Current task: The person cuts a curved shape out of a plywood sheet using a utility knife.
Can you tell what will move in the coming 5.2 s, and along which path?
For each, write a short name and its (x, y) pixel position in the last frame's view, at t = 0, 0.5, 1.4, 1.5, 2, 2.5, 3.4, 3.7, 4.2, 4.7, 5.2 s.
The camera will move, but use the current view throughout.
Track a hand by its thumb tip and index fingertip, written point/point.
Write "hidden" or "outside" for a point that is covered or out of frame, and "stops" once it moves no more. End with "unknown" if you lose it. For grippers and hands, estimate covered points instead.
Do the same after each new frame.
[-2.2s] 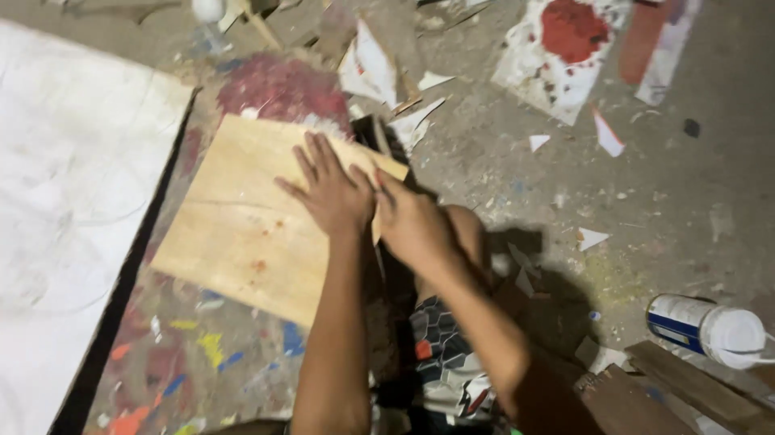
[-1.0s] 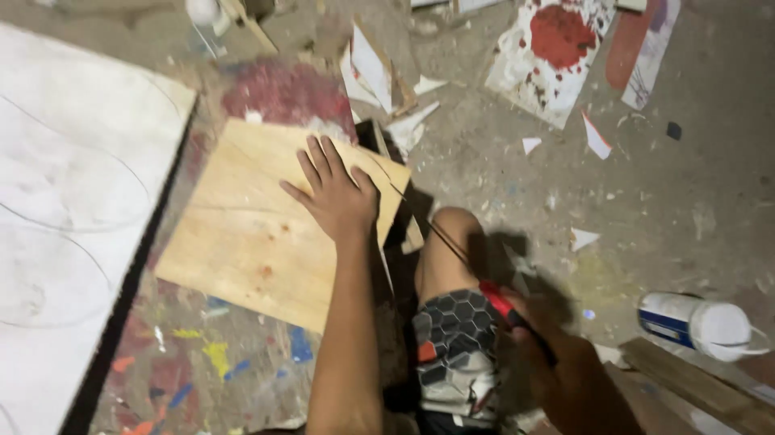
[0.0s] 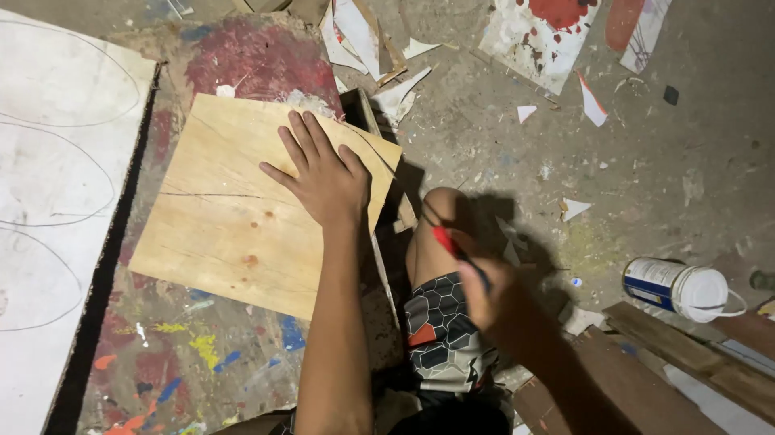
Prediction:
narrow hand saw with red and black handle: (444, 239) (451, 207) (460, 240) (453, 228) (392, 172) (435, 225) (391, 170) (394, 176) (398, 182) (390, 168) (379, 165)
left hand: (339, 149)/(303, 114) (344, 151)/(302, 116) (339, 143)/(299, 110) (340, 144)/(298, 111) (339, 145)/(294, 111) (335, 143)/(296, 109) (342, 152)/(307, 113) (345, 155)/(313, 119) (340, 172)/(313, 140) (348, 179)/(325, 144) (348, 175)/(332, 143)
right hand: (463, 271)/(458, 277) (471, 222)/(451, 202) (477, 259)/(477, 239) (471, 245)/(469, 237) (405, 183)/(394, 163) (457, 248)/(449, 244) (390, 186)/(393, 161) (434, 223)/(437, 191) (456, 219)/(468, 180) (399, 183)/(394, 167) (384, 191)/(384, 163)

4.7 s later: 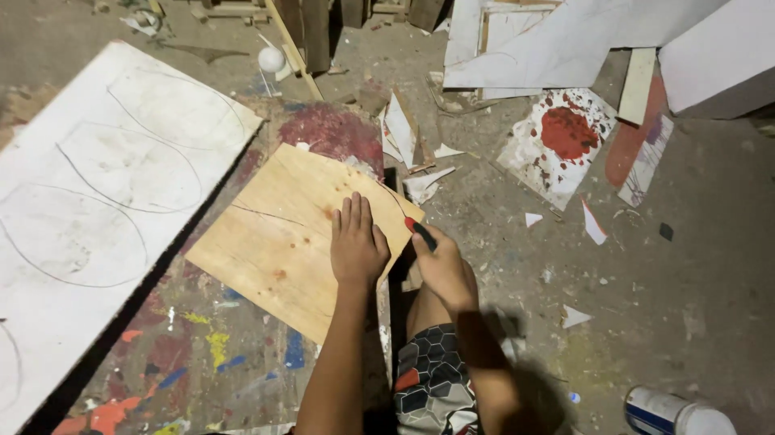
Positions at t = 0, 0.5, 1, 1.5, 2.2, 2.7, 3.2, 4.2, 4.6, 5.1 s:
narrow hand saw with red and black handle: (413, 226) (406, 219) (475, 304) (456, 298) (419, 235) (419, 234) (457, 284) (439, 272) (416, 229) (439, 289)
left hand: (377, 228)/(365, 198) (378, 226)/(371, 199) (376, 225)/(371, 198) (375, 227)/(372, 201) (382, 226)/(379, 200) (382, 219)/(379, 197) (381, 224)/(378, 199) (377, 230)/(379, 208) stops
right hand: (418, 238)/(415, 227) (406, 239)/(409, 219) (497, 351)/(492, 310) (467, 329)/(455, 303) (421, 248)/(420, 228) (421, 258)/(417, 231) (471, 314)/(463, 277) (448, 287)/(446, 286) (423, 245)/(418, 225) (436, 301)/(430, 273)

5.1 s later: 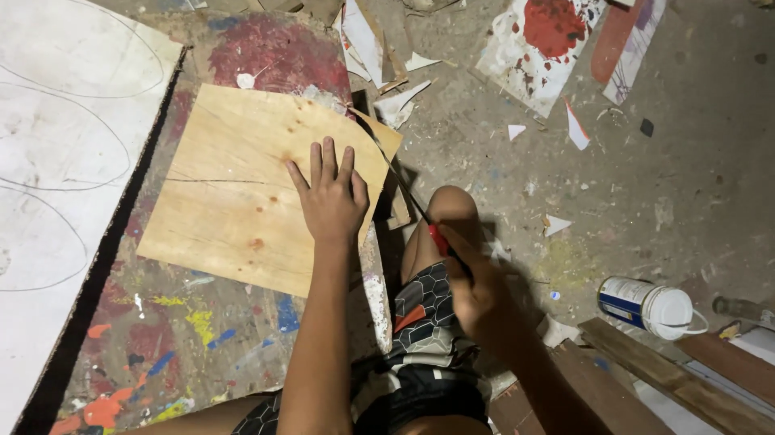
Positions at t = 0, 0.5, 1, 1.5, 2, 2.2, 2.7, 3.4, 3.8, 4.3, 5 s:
light plywood sheet: (263, 188) (264, 195) (265, 183) (263, 189) (264, 185) (261, 190) (265, 187) (269, 186) (271, 188) (267, 188) (276, 224)
narrow hand saw with red and black handle: (437, 237) (427, 227) (430, 235) (432, 172) (428, 239) (399, 195) (427, 231) (422, 214) (415, 217) (417, 217) (383, 169)
left hand: (353, 171)/(352, 147) (355, 174)/(357, 151) (355, 175)/(357, 151) (355, 174)/(356, 152) (354, 173)/(356, 153) (355, 173)/(355, 152) (354, 175)/(356, 153) (354, 174)/(357, 153) (354, 174)/(357, 153) (354, 174)/(357, 153) (348, 176)/(336, 148)
right hand: (435, 251)/(425, 220) (437, 244)/(431, 219) (443, 266)/(435, 240) (439, 198)/(435, 176) (440, 268)/(431, 239) (408, 211)/(406, 189) (443, 256)/(439, 229) (428, 241)/(427, 216) (425, 241)/(422, 214) (428, 244)/(424, 218) (389, 190)/(388, 162)

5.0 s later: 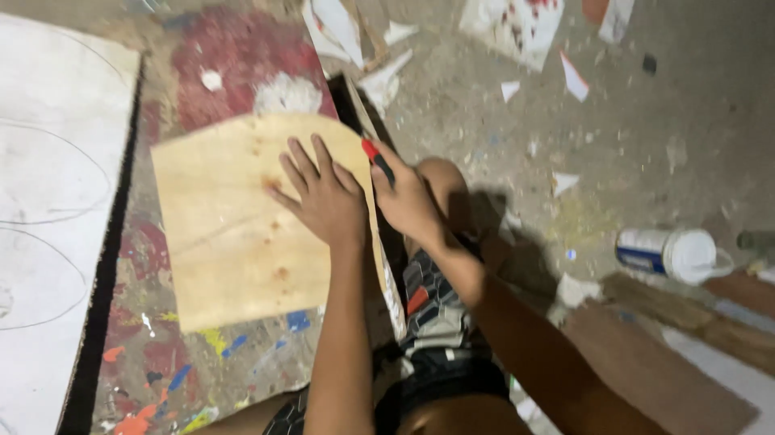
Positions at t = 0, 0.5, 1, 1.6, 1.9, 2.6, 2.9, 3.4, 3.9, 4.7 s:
light plywood sheet: (269, 222) (288, 236) (292, 234) (299, 234) (296, 232) (292, 233) stops
narrow hand saw with red and black handle: (369, 149) (420, 144) (458, 179) (462, 181) (446, 204) (453, 219) (443, 204) (416, 194) (356, 127) (438, 212)
left hand: (335, 162)/(318, 134) (334, 158)/(299, 138) (351, 147)/(321, 112) (313, 173)/(265, 149) (349, 148)/(318, 114) (342, 151)/(322, 117) stops
right hand: (378, 171)/(374, 141) (427, 179)/(430, 141) (476, 212)/(467, 182) (478, 213)/(475, 179) (470, 236)/(473, 256) (476, 249)/(461, 239) (464, 239)/(445, 200) (431, 209)/(420, 195) (363, 135)/(350, 117) (454, 238)/(448, 208)

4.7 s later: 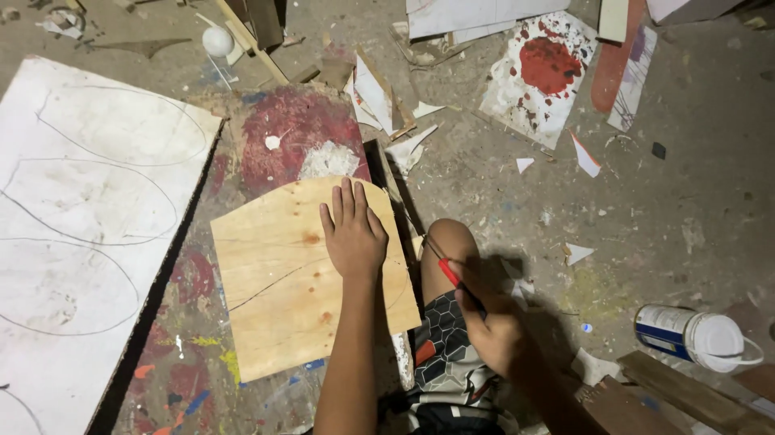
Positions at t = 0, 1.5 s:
narrow hand saw with red and black handle: (447, 269) (450, 240)
right hand: (460, 294)/(456, 267) (460, 257)/(452, 231)

